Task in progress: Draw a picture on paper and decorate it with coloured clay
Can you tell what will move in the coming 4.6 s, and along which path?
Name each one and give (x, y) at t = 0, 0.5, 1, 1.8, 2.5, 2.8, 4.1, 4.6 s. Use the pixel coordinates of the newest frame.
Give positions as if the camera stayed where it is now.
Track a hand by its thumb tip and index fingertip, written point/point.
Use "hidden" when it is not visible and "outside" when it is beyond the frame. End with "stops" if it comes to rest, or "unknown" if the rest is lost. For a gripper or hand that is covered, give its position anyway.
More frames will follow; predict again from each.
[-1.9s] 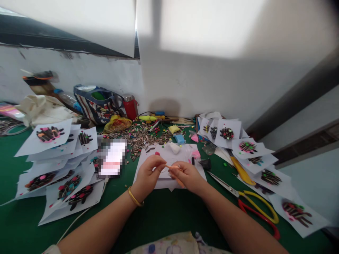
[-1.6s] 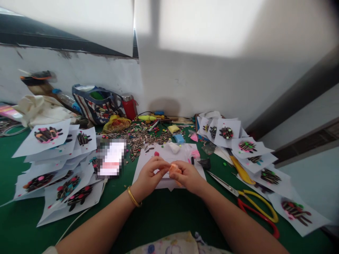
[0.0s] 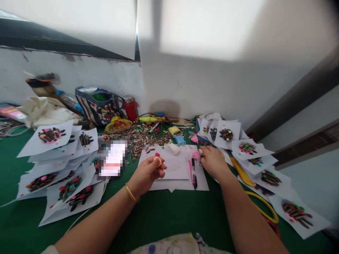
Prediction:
orange clay lump: (193, 158) (204, 151) stops
small orange clay piece: (157, 162) hidden hidden (168, 168) (165, 169) (169, 169) (164, 172) (167, 171)
left hand: (161, 158)/(162, 161) (177, 173)/(183, 166) (181, 167)/(177, 154) (169, 166)/(174, 165) (168, 170)/(170, 167) (170, 176)/(171, 161) (166, 169)/(167, 172) (167, 171)/(169, 164)
right hand: (205, 156)/(200, 147) (147, 209)/(147, 170) (137, 221)/(130, 182) (166, 172)/(163, 165) (168, 175)/(165, 167) (168, 173)/(164, 171) (165, 177)/(165, 174) (167, 174)/(166, 175)

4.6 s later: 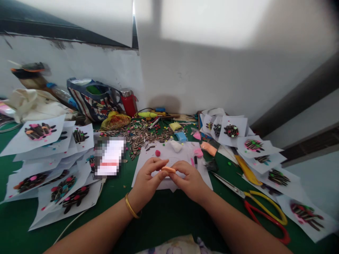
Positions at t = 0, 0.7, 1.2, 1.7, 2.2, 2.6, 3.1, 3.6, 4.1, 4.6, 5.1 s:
left hand: (168, 170)/(171, 163) (167, 169)/(171, 169) (169, 171)/(171, 164) (170, 171)/(171, 172) (169, 171)/(170, 168) (170, 172)/(170, 163) (168, 169)/(168, 171) (169, 171)/(170, 163) (170, 171)/(170, 168) (168, 169)/(168, 170) (169, 169)/(170, 170)

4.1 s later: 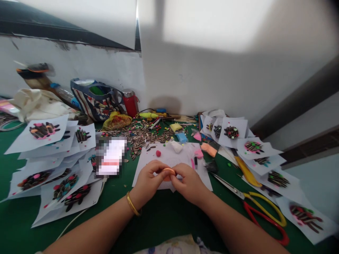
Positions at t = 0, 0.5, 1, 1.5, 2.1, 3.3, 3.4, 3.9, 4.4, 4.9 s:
small orange clay piece: (168, 173) (170, 174) (168, 172) (169, 172) (168, 174) (171, 183) (170, 180) (168, 173) stops
left hand: (170, 171)/(171, 168) (168, 169)/(169, 170) (170, 169)/(170, 171) (169, 169)/(170, 169) (168, 169)/(170, 171) (176, 177)/(175, 180) (175, 174)/(176, 177) (170, 168)/(171, 172) stops
right hand: (171, 175)/(168, 177) (174, 173)/(173, 176) (168, 174)/(167, 175) (172, 171)/(170, 174) (170, 172)/(168, 174) (172, 175)/(163, 174) (174, 173)/(164, 170) (176, 167)/(169, 163) (173, 168)/(172, 171) (170, 173)/(170, 172)

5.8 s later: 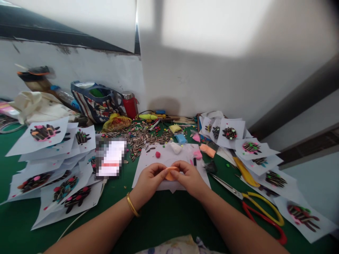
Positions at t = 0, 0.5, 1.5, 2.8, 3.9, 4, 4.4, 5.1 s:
right hand: (171, 172)/(171, 168) (173, 168)/(168, 167) (172, 169)/(168, 170) (166, 178)/(171, 153) (172, 169)/(168, 169) (172, 168)/(170, 169) (170, 175)/(167, 174) (173, 168)/(170, 173)

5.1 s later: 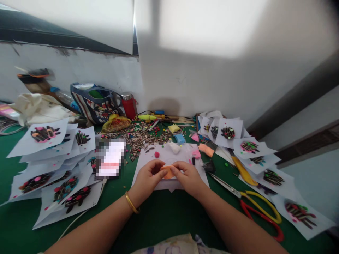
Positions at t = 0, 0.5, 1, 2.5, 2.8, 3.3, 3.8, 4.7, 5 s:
small orange clay piece: (167, 172) (168, 172) (170, 170) (168, 174) (166, 174) (169, 178) (168, 175) (168, 171) (171, 167)
left hand: (166, 169)/(165, 166) (166, 168)/(165, 170) (165, 167)/(164, 159) (167, 170)/(167, 168) (169, 172)/(170, 169) (171, 174)/(172, 176) (168, 170)/(168, 173) (171, 175)/(169, 175) (167, 171)/(165, 160)
right hand: (172, 168)/(169, 172) (170, 169)/(170, 170) (171, 168)/(170, 169) (169, 173)/(169, 172) (171, 172)/(164, 166) (171, 173)/(162, 170) (170, 171)/(167, 169) (171, 168)/(173, 169) (176, 163)/(176, 164)

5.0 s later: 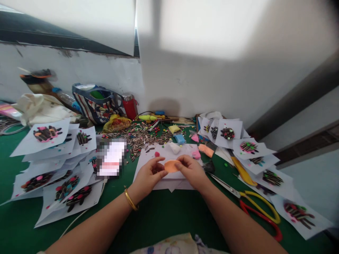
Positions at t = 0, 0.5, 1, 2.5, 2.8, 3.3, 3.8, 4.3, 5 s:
left hand: (167, 171)/(165, 160) (163, 176)/(166, 159) (163, 178)/(170, 166) (164, 177)/(173, 167) (165, 177)/(173, 168) (165, 178)/(173, 168) (164, 178)/(172, 165) (164, 183)/(170, 172) (166, 179)/(167, 163)
right hand: (176, 163)/(176, 164) (174, 161)/(171, 162) (176, 161)/(172, 158) (173, 162)/(171, 162) (177, 160)/(172, 157) (183, 166)/(174, 160) (182, 171)/(172, 161) (185, 180)/(173, 172) (175, 193)/(169, 173)

